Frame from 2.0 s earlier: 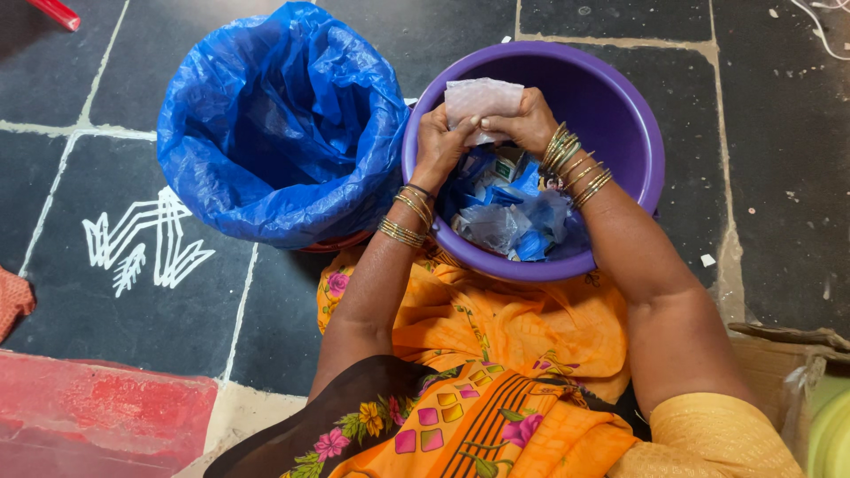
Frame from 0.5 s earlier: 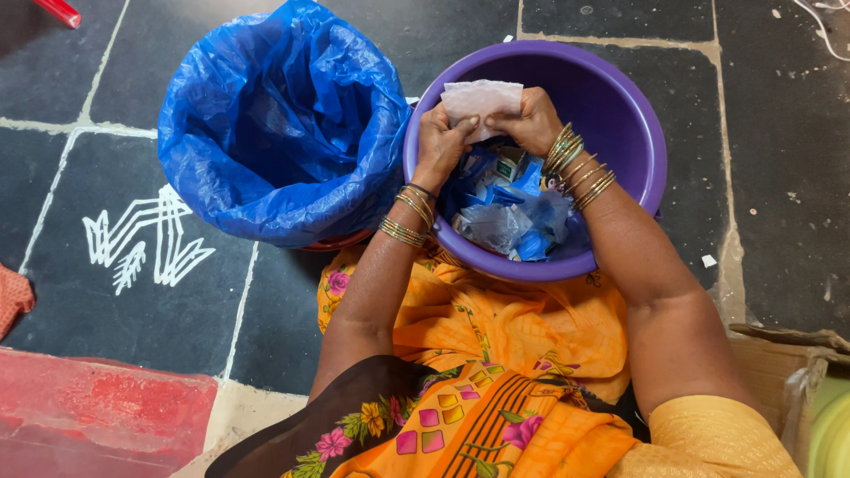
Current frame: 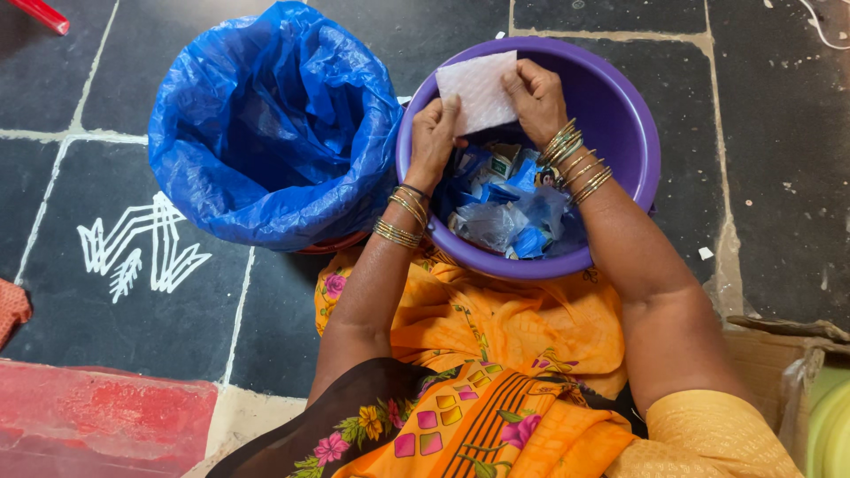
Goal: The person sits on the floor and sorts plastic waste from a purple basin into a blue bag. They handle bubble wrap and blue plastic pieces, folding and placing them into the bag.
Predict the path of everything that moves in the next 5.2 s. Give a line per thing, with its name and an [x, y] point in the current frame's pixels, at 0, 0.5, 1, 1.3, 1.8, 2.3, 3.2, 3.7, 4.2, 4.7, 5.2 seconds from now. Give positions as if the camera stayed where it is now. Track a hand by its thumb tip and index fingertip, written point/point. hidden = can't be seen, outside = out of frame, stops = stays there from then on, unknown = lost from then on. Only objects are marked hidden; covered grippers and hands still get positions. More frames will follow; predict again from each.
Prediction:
bubble wrap piece: [478, 92] [471, 113] [477, 128] [479, 125] [487, 123] [483, 125] [455, 106] [495, 87] [457, 92] [468, 92] [462, 96]
left hand: [455, 98]/[465, 110] [462, 117]/[460, 104] [457, 124]/[467, 111] [455, 121]/[459, 114] [468, 117]/[469, 113] [469, 123]/[467, 113] [470, 115]/[463, 97] [444, 97]/[454, 103] [455, 100]/[471, 94] [451, 97]/[469, 92] [459, 111]/[464, 97]
right hand: [501, 73]/[501, 84] [479, 114]/[477, 95] [494, 122]/[480, 112] [503, 115]/[491, 113] [508, 111]/[502, 115] [492, 122]/[487, 103] [481, 119]/[478, 103] [510, 92]/[517, 63] [466, 131]/[467, 97] [469, 136]/[476, 80] [500, 107]/[487, 96]

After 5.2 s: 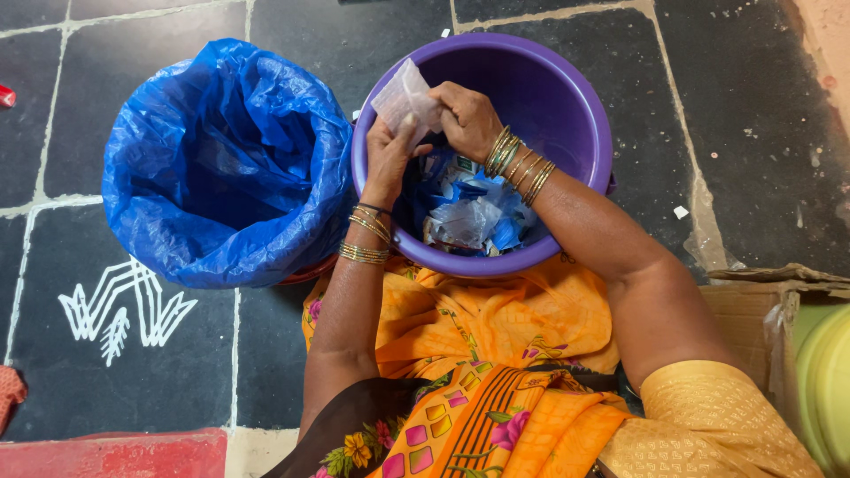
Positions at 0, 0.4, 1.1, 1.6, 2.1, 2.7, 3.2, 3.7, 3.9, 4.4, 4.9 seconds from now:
bubble wrap piece: [406, 101] [443, 83] [426, 148] [425, 119] [429, 116] [429, 118] [426, 118] [424, 118] [427, 110] [419, 120] [417, 117]
left hand: [407, 116]/[410, 102] [405, 123]/[405, 122] [410, 123]/[414, 120] [410, 122]/[409, 127] [415, 124]/[417, 116] [418, 126]/[423, 119] [422, 129]/[427, 126] [416, 125]/[421, 121] [411, 121]/[416, 127] [403, 118]/[409, 114] [411, 121]/[415, 117]
right hand: [444, 106]/[429, 97] [506, 49]/[492, 39] [438, 126]/[433, 76] [443, 102]/[452, 75] [436, 115]/[439, 102] [432, 119]/[436, 100] [427, 131]/[430, 100] [431, 126]/[429, 102] [439, 111]/[441, 90] [431, 134]/[435, 103] [431, 138]/[431, 106]

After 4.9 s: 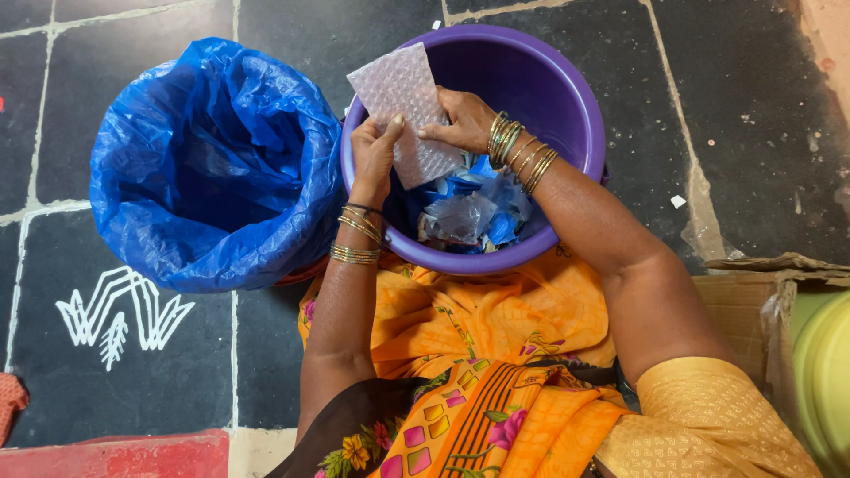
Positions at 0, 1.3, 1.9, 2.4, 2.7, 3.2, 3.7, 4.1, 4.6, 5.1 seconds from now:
left hand: [400, 118]/[404, 113] [392, 116]/[398, 112] [399, 118]/[405, 114] [401, 119]/[407, 116] [402, 121]/[408, 115] [402, 121]/[408, 116] [383, 107]/[394, 111] [399, 117]/[405, 116] stops
right hand: [421, 136]/[420, 102] [418, 119]/[414, 87] [419, 130]/[413, 99] [421, 128]/[411, 95] [421, 128]/[412, 97] [421, 127]/[414, 101] [428, 106]/[420, 91] [428, 98]/[423, 90] [424, 112]/[423, 106] [422, 122]/[415, 103]

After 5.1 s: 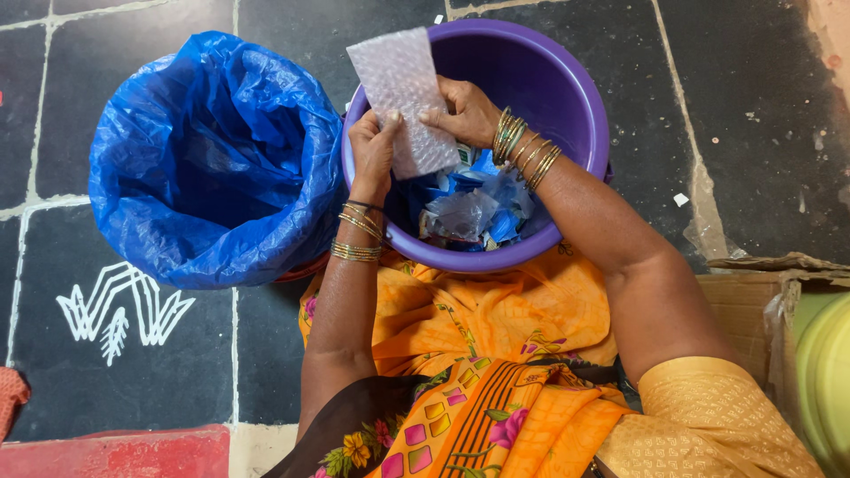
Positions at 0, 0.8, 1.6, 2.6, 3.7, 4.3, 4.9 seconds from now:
bubble wrap piece: [405, 104] [413, 109] [421, 116] [423, 109] [409, 118] [409, 128] [388, 106]
left hand: [400, 114]/[405, 110] [394, 106]/[400, 112] [400, 115]/[395, 105] [393, 113]/[398, 99] [394, 110]/[393, 113] [400, 117]/[391, 109] [373, 122]/[358, 106]
right hand: [424, 118]/[417, 99] [428, 105]/[428, 106] [441, 75]/[423, 57] [441, 89]/[430, 84] [420, 126]/[414, 119] [423, 124]/[424, 116] [444, 148]/[448, 141]

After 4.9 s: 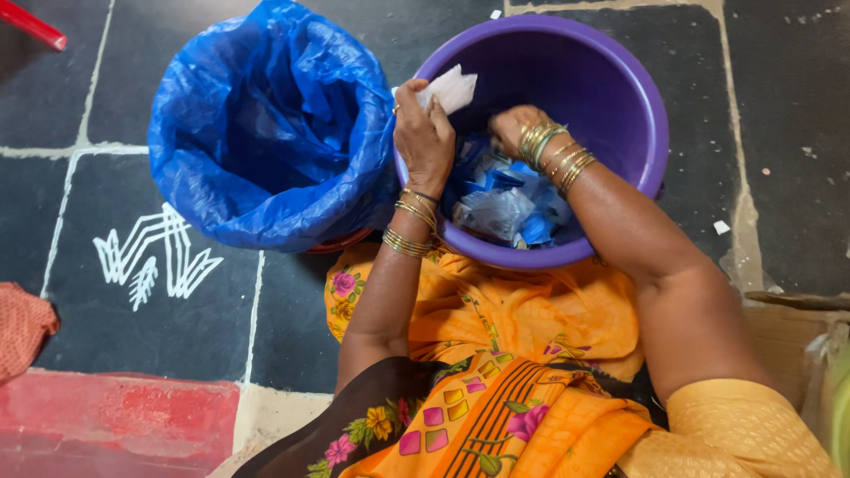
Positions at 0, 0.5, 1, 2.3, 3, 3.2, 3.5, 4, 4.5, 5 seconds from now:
bubble wrap piece: [446, 92] [281, 123] [284, 186] stops
crumpled clear plastic film: [495, 211] [495, 211] [501, 229] [499, 85] [539, 50] [526, 53] [482, 59] [495, 41] [481, 57] [478, 57]
left hand: [434, 104]/[422, 86] [295, 119]/[229, 102] [532, 99]/[517, 71] [486, 81]/[489, 70] [462, 49]/[470, 55] [489, 65]/[484, 66] [459, 67]/[454, 71] [444, 59]/[436, 62] [465, 57]/[481, 50] [459, 57]/[477, 43]
right hand: [492, 141]/[497, 135] [500, 230]/[476, 208] [512, 227]/[498, 225] [521, 62]/[517, 58] [564, 27]/[556, 11] [557, 29]/[554, 25] [565, 20]/[540, 29] [579, 24]/[587, 6] [500, 60]/[506, 21] [516, 48]/[505, 10]

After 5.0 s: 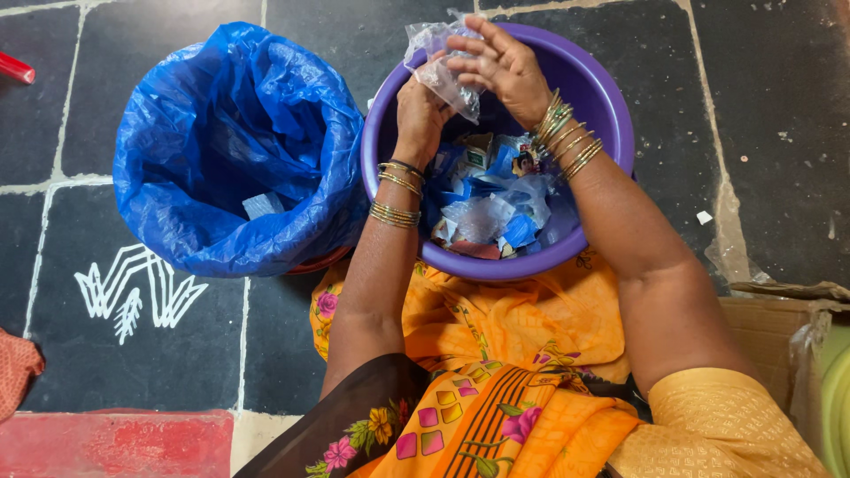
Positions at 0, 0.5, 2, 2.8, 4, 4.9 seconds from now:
crumpled clear plastic film: [445, 66] [451, 64] [473, 87] [459, 82] [452, 103] [464, 102]
left hand: [426, 68]/[444, 52] [438, 76]/[458, 61] [446, 81]/[453, 70] [442, 81]/[437, 82] [448, 81]/[451, 73] [445, 89]/[453, 77]
right hand: [479, 57]/[467, 19] [465, 72]/[474, 66] [481, 72]/[473, 60] [475, 77]/[470, 47] [461, 89]/[456, 76] [474, 83]/[464, 85]

